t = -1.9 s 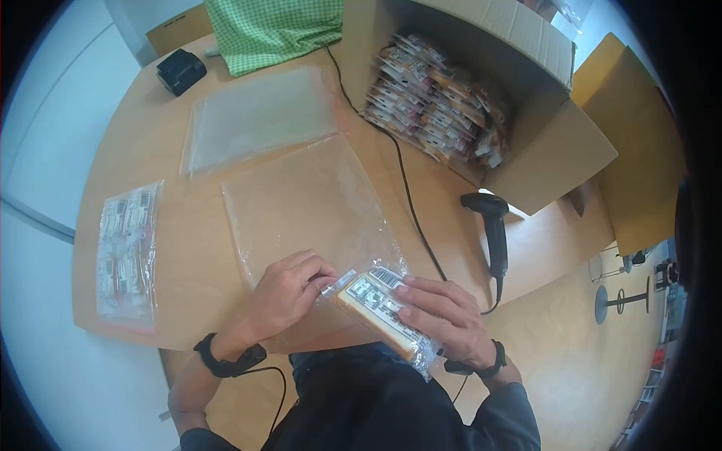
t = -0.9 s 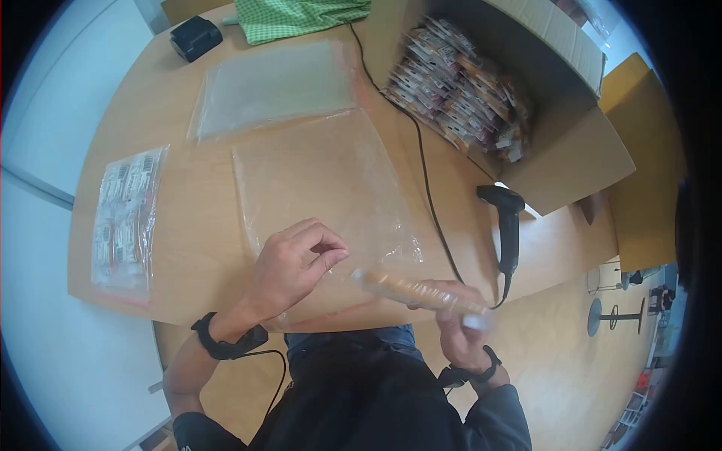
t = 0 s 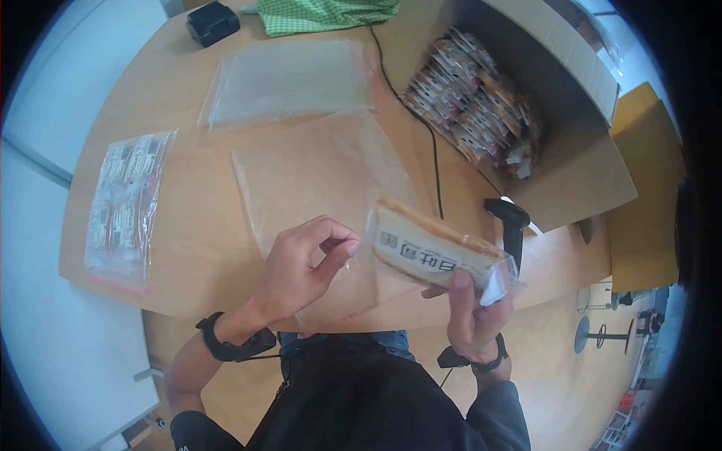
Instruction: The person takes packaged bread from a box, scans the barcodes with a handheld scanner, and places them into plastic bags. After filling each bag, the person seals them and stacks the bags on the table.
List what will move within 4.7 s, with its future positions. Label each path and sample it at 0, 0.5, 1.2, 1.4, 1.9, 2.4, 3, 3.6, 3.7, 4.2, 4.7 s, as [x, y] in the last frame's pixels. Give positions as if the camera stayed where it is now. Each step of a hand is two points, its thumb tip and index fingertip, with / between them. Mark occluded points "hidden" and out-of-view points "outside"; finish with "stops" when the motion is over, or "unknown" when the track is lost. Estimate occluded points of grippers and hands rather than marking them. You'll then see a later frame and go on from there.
packaged toast slice: [438, 253] [435, 240] [438, 208] [441, 184] [442, 178] [427, 187] [435, 168] [454, 144] [448, 148] [435, 162] [432, 183]
clear plastic bag with red strip: [325, 209] [315, 206] [315, 185] [320, 177] [321, 169] [317, 174] [327, 182] [335, 214] [327, 216] [299, 201] [299, 201]
left hand: [353, 246]/[351, 242] [350, 238]/[348, 232] [348, 209]/[342, 204] [355, 188]/[353, 181] [349, 181]/[346, 180] [345, 177]/[343, 176] [310, 200]/[316, 193] [342, 291]/[341, 231] [330, 288]/[320, 230] [390, 251]/[377, 216] [433, 183]/[435, 181]
right hand: [454, 272]/[454, 248] [450, 260]/[442, 244] [457, 227]/[450, 209] [458, 207]/[451, 190] [467, 196]/[462, 175] [461, 185]/[443, 183] [465, 178]/[446, 168] [482, 172]/[467, 156] [477, 169]/[463, 153] [469, 180]/[449, 163] [427, 280]/[436, 242]

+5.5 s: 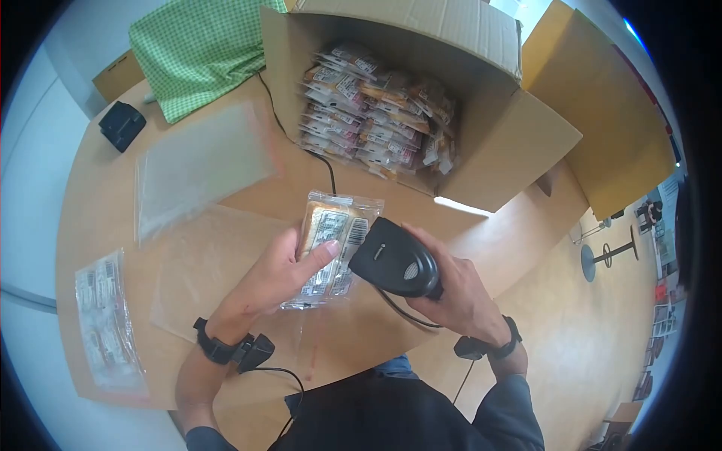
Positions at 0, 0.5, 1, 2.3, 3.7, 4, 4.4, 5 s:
packaged toast slice: [335, 246] [279, 289] [421, 298] [198, 344] hidden [221, 329] stops
packaged toast slice: hidden hidden hidden hidden [297, 150] [293, 255] [306, 259] [318, 274]
clear plastic bag with red strip: [237, 282] [237, 282] [241, 300] [214, 326] [268, 302] stops
black handheld barcode scanner: [400, 263] [460, 223] [464, 225] [464, 225] [464, 225] [464, 225] [430, 262] [434, 236]
left hand: [337, 241]/[342, 228] [236, 271]/[264, 263] [302, 349]/[274, 328] [285, 388]/[251, 350] [168, 309]/[251, 277] [286, 245]/[289, 210] [313, 251]/[316, 224] [301, 257]/[304, 228]
right hand: [403, 296]/[408, 223] [463, 236]/[478, 215] [457, 289]/[458, 269] [264, 336]/[225, 318] [354, 215]/[350, 200] [462, 258]/[489, 219] [428, 286]/[443, 222] [430, 260]/[443, 208]

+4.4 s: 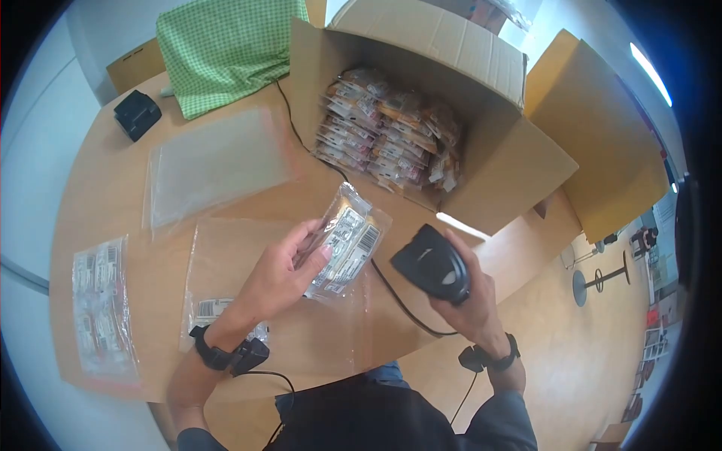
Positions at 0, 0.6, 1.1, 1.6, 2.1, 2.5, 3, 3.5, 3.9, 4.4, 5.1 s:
packaged toast slice: [345, 241] [347, 258] [386, 335] [414, 308] [250, 291] [198, 297] [199, 281] [240, 252] stops
packaged toast slice: hidden hidden hidden hidden hidden hidden hidden hidden [429, 124] [326, 274] [340, 276]
clear plastic bag with red strip: [279, 295] [279, 295] [279, 295] [291, 295] [241, 312] [233, 311] [256, 299] [273, 289] [289, 279] stops
black handheld barcode scanner: [434, 267] [437, 246] [456, 239] [456, 239] [456, 239] [456, 239] [456, 239] [456, 239] [456, 239] [456, 239] [402, 287]
left hand: [330, 249]/[332, 225] [320, 253]/[321, 228] [391, 346]/[384, 311] [323, 309]/[317, 306] [314, 319]/[309, 315] [328, 316]/[322, 301] [243, 332]/[195, 285] [268, 345]/[242, 287] [284, 325]/[259, 267] [309, 263]/[317, 245] [335, 276]/[337, 258]
right hand: [431, 289]/[449, 229] [432, 267]/[446, 220] [427, 330]/[421, 307] [464, 306]/[451, 292] [334, 299]/[331, 264] [323, 320]/[300, 298] [294, 307]/[269, 282] [418, 179]/[423, 164] [448, 145]/[447, 124] [467, 254]/[484, 227] [408, 318]/[408, 251]

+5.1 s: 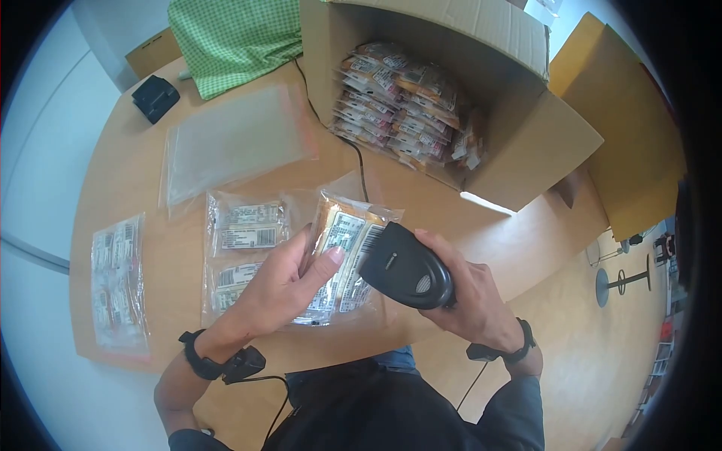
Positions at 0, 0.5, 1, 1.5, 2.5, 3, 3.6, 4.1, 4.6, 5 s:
packaged toast slice: [347, 255] [352, 282] [464, 261] [424, 254] [410, 264] [401, 272] [398, 276] [402, 284] [426, 267] [448, 261]
black handheld barcode scanner: [411, 269] [483, 220] stops
left hand: [340, 254]/[346, 236] [342, 273]/[341, 262] [376, 314]/[370, 275] [360, 307]/[350, 297] [354, 276]/[355, 253] [351, 282]/[355, 260] [347, 278]/[350, 252] [339, 280]/[333, 266] [326, 278]/[320, 273] [328, 277]/[322, 271]
right hand: [419, 305]/[421, 231] [479, 234]/[500, 202] [494, 261]/[489, 249] [452, 259]/[482, 209] [435, 270]/[457, 221] [431, 275]/[449, 226] [428, 276]/[446, 228] [433, 289]/[451, 237] [460, 270]/[466, 248] [481, 262]/[489, 241]

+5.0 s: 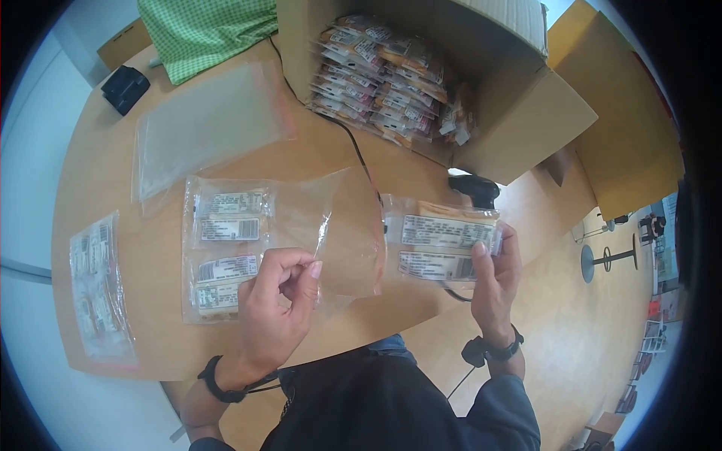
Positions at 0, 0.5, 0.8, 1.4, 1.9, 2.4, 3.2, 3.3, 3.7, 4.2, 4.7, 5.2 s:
packaged toast slice: [227, 284] [227, 284] [227, 284] [227, 284] [227, 284] [227, 284] [227, 284] [227, 284] [227, 284] [227, 284] [249, 305] [240, 304]
packaged toast slice: [233, 215] [233, 215] [233, 215] [233, 215] [233, 215] [233, 215] [233, 215] [233, 215] [233, 215] [233, 215] [243, 244] [250, 244]
packaged toast slice: [442, 242] [426, 230] [418, 258] [406, 274] [332, 280] [330, 281] [334, 284] [334, 287] [338, 279] [340, 276] [349, 279] [347, 300]
clear plastic bag with red strip: [282, 248] [282, 243] [284, 247] [288, 253] [290, 266] [283, 265] [290, 265] [290, 266] [292, 263] [292, 265] [291, 274] [294, 280]
left hand: [314, 268]/[307, 262] [322, 270]/[314, 260] [333, 269]/[327, 262] [326, 272]/[320, 264] [361, 306]/[358, 294] [286, 281]/[270, 228] [274, 300]/[257, 233] [275, 297]/[251, 229] [273, 295]/[247, 229] [275, 295]/[247, 231] [293, 310]/[256, 243] [300, 313]/[282, 267]
right hand: [478, 244]/[484, 221] [455, 244]/[481, 203] [438, 273]/[466, 237] [440, 273]/[454, 238] [373, 279]/[370, 238] [358, 276]/[355, 253] [364, 274]/[363, 243] [363, 281]/[361, 248] [367, 274]/[368, 241] [370, 273]/[370, 240] [382, 274]/[380, 240] [375, 286]/[373, 250]

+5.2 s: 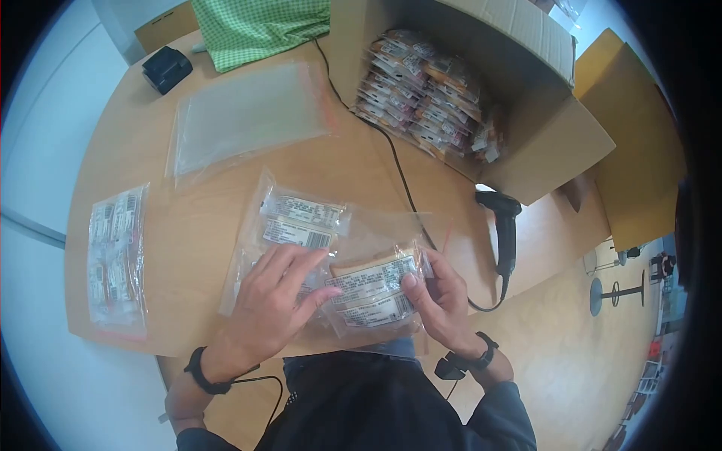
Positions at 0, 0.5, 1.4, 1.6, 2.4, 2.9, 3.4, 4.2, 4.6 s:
packaged toast slice: [276, 282] [275, 288] [311, 283] [309, 282] [332, 277] [321, 276] [328, 290] [292, 302] [280, 295]
packaged toast slice: [303, 221] [303, 220] [331, 224] [329, 223] [346, 216] [338, 216] [343, 224] [300, 247] [284, 241]
packaged toast slice: [376, 292] [378, 276] [419, 260] [416, 260] [443, 247] [418, 256] [424, 258] [411, 234] [462, 203]
clear plastic bag with red strip: [332, 265] [334, 262] [364, 259] [362, 258] [381, 251] [372, 256] [374, 262] [349, 257] [332, 250]
left hand: [331, 299]/[321, 252] [372, 320]/[366, 244] [358, 320]/[350, 257] [357, 319]/[345, 253] [351, 307]/[337, 248] [353, 304]/[305, 217] [356, 268]/[346, 239] [282, 264]/[277, 261] [254, 263]/[252, 250]
right hand: [405, 281]/[404, 248] [396, 276]/[401, 242] [451, 262]/[459, 231] [444, 265]/[452, 231] [475, 252]/[481, 225] [457, 256]/[456, 223] [455, 259]/[460, 227] [454, 220]/[445, 202] [486, 230]/[497, 208]

